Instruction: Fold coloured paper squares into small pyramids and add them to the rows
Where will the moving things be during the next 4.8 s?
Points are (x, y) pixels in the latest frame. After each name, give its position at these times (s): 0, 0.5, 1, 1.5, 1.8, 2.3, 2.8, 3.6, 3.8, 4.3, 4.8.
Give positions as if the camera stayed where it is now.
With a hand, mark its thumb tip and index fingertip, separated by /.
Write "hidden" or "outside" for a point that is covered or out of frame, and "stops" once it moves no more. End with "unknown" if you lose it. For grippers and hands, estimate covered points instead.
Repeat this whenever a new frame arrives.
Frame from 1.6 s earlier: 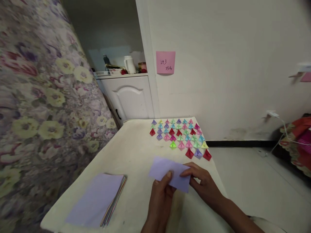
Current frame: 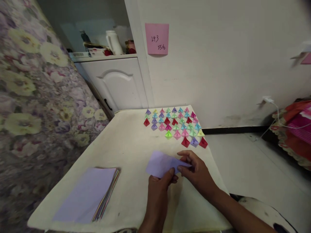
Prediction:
purple paper sheet: (165, 165) (162, 163) (170, 165) (174, 163) (175, 163) (178, 166) (179, 168) (180, 170) (179, 171) (181, 175) (181, 175)
left hand: (175, 169)/(174, 167) (171, 168)/(170, 167) (178, 170)/(177, 172) (177, 171)/(176, 168) (176, 171)/(175, 167) (180, 175)/(178, 169) (168, 165)/(172, 168) (170, 165)/(174, 163) (170, 165)/(172, 160) (173, 168)/(174, 162) (178, 171)/(181, 167)
right hand: (180, 167)/(179, 157) (183, 161)/(183, 152) (182, 162)/(181, 162) (181, 165)/(185, 168) (181, 166)/(184, 168) (181, 170)/(179, 171) (180, 172)/(178, 172) (179, 174)/(177, 174) (179, 174)/(177, 175) (179, 177)/(178, 177) (179, 175)/(183, 179)

